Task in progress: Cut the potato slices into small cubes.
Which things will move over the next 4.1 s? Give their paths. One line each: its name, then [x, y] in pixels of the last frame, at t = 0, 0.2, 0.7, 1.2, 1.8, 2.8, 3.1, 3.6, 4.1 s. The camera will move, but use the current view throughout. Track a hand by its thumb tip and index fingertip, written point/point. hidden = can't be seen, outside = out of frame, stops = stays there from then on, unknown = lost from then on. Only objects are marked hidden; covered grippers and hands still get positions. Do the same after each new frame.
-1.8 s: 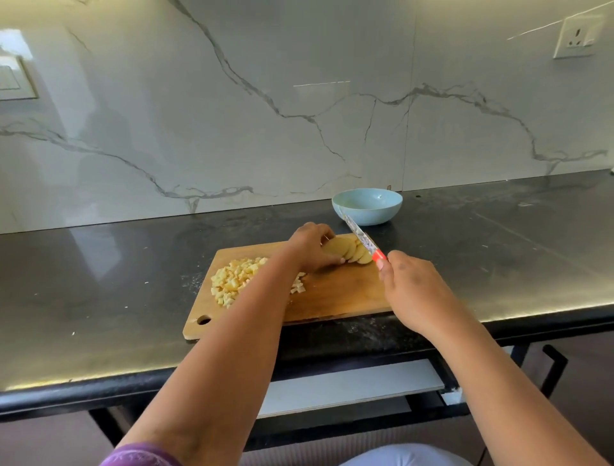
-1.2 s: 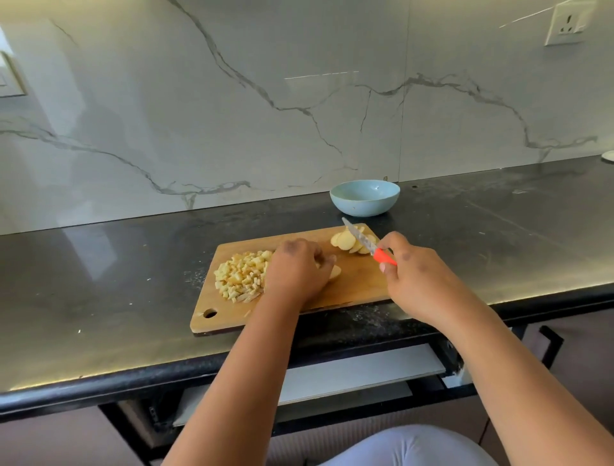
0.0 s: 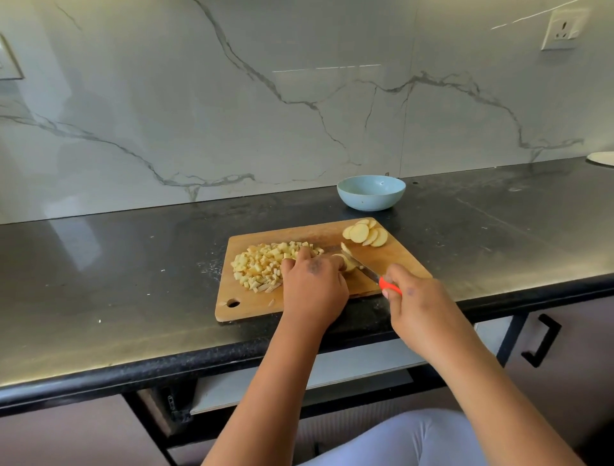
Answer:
small knife with orange handle: [374, 277] [358, 266] [375, 275] [378, 282] [366, 273] [384, 277] [362, 276] [379, 281] [371, 285]
left hand: [329, 264]/[340, 265] [327, 266]/[338, 267] [328, 270]/[338, 272] [328, 270]/[340, 270] [329, 269]/[342, 267] [334, 269]/[340, 266] [329, 270]/[341, 267] [329, 266]/[336, 258] [326, 279]/[332, 286]
right hand: [386, 286]/[385, 290] [371, 274]/[364, 274] [389, 284]/[387, 287] [395, 291]/[392, 295] [377, 279]/[374, 281] [402, 290]/[398, 291] [373, 284]/[366, 284] [396, 294]/[393, 294] [387, 298]/[382, 299]

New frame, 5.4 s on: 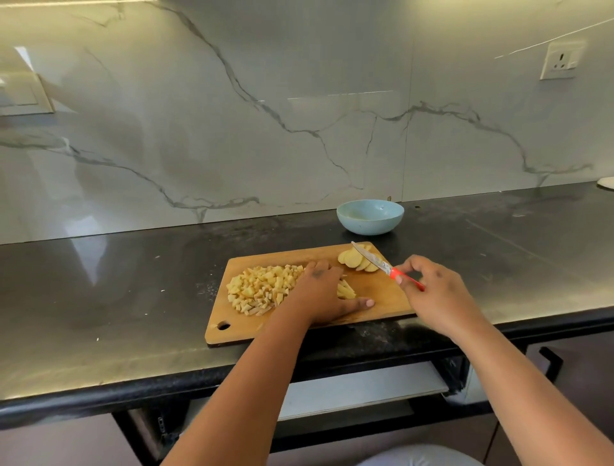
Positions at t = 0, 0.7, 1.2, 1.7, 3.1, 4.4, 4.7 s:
small knife with orange handle: [386, 267] [384, 266] [385, 279] [366, 299] [373, 304] [356, 291] [338, 285]
left hand: [371, 299]/[340, 272] [374, 285]/[335, 268] [346, 287]/[356, 277] [347, 286]/[338, 270] [341, 283]/[334, 284] [333, 283]/[326, 296] [331, 281]/[330, 289]
right hand: [394, 270]/[395, 274] [394, 270]/[392, 268] [394, 278]/[388, 276] [374, 313]/[368, 308] [393, 310]/[387, 314] [370, 297]/[367, 300] [362, 303]/[350, 299]

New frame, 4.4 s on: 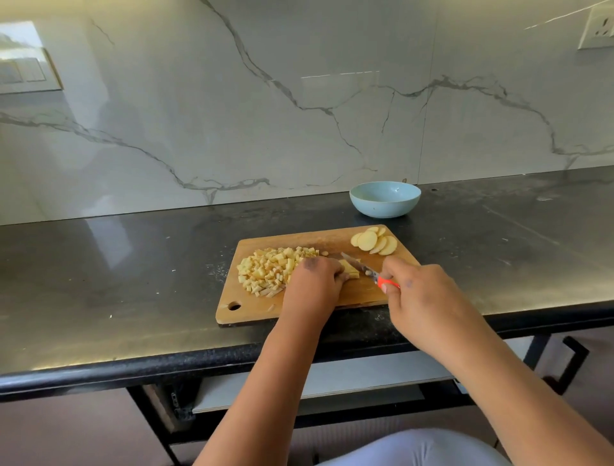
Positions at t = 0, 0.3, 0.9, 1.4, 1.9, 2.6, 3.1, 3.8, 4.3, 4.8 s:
small knife with orange handle: [370, 274] [351, 268] [393, 269] [353, 273] [387, 280] [342, 277] [389, 290] [388, 240] [381, 246] [393, 239]
stack of potato slices: [348, 270] [351, 266] [352, 269] [352, 266] [348, 268] [348, 268] [350, 268] [363, 270] [338, 268] [315, 267]
left hand: [346, 266]/[339, 279] [343, 264]/[342, 272] [340, 269]/[342, 260] [338, 265]/[337, 269] [341, 266]/[338, 265] [340, 281]/[330, 296] [333, 268]/[331, 271] [381, 270]/[364, 244] [347, 253]/[341, 247] [290, 234]/[301, 235]
right hand: [385, 280]/[382, 284] [376, 287]/[363, 282] [405, 268]/[402, 274] [371, 288]/[361, 285] [398, 282]/[393, 286] [368, 290]/[354, 291] [399, 290]/[405, 297] [396, 252]/[394, 244] [390, 256]/[389, 244] [399, 250]/[398, 238]

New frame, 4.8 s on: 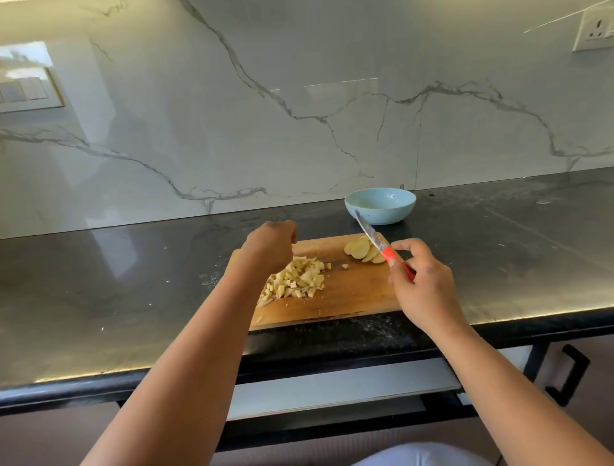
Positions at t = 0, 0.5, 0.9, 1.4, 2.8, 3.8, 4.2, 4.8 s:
small knife with orange handle: [383, 247] [401, 239] [401, 239] [399, 238] [390, 274] [390, 294] [379, 289] [399, 296]
stack of potato slices: [361, 249] [367, 242] [341, 252] [341, 255] [356, 283] stops
left hand: [282, 243]/[293, 244] [382, 254]/[372, 225] [351, 233]/[355, 230] [351, 250]/[345, 237] [340, 288]/[358, 278] [335, 288]/[357, 278] stops
right hand: [389, 258]/[388, 246] [410, 247]/[408, 237] [411, 247]/[410, 236] [410, 249]/[409, 236] [403, 277]/[395, 271] [407, 301]/[397, 304] [397, 295]/[389, 293] [414, 299]/[406, 302]

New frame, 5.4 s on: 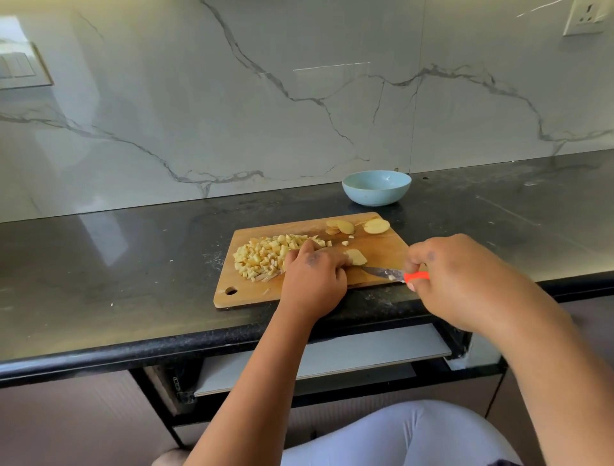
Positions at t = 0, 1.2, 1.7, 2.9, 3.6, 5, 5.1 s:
small knife with orange handle: [397, 276] [385, 259] [381, 261] [408, 269] [359, 266] [428, 238] [433, 234]
left hand: [336, 261]/[350, 255] [342, 261]/[356, 254] [342, 262]/[351, 257] [342, 262]/[352, 256] [323, 260]/[336, 262] [424, 275]/[411, 272] [422, 275]/[409, 274]
right hand: [412, 278]/[406, 280] [395, 258]/[387, 256] [389, 261]/[384, 262] [415, 264]/[414, 270] [369, 274]/[360, 273] [437, 235]/[435, 235] [441, 233]/[439, 234]

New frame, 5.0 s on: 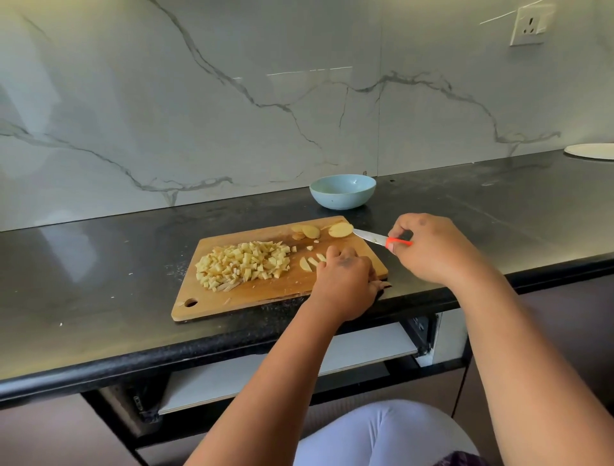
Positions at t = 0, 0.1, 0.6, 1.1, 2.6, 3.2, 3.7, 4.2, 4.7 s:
small knife with orange handle: [383, 240] [388, 237] [374, 241] [376, 259] [350, 268] [363, 253] [352, 256] [334, 266] [340, 254]
stack of potato slices: [314, 262] [313, 262] [324, 262] [334, 262] [327, 261] [320, 260] [313, 258] [314, 260] [318, 264]
left hand: [382, 276]/[371, 274] [380, 276]/[369, 276] [337, 254]/[329, 264] [350, 255]/[315, 255] [322, 260]/[318, 246] [342, 260]/[342, 245] [331, 259]/[331, 243] [311, 257]/[305, 252] [321, 259]/[318, 256]
right hand: [392, 237]/[389, 237] [395, 235]/[393, 236] [384, 239]/[380, 239] [395, 261]/[388, 265] [349, 274]/[347, 267] [360, 257]/[359, 241] [352, 261]/[348, 244] [340, 279]/[339, 279] [354, 270]/[349, 265]

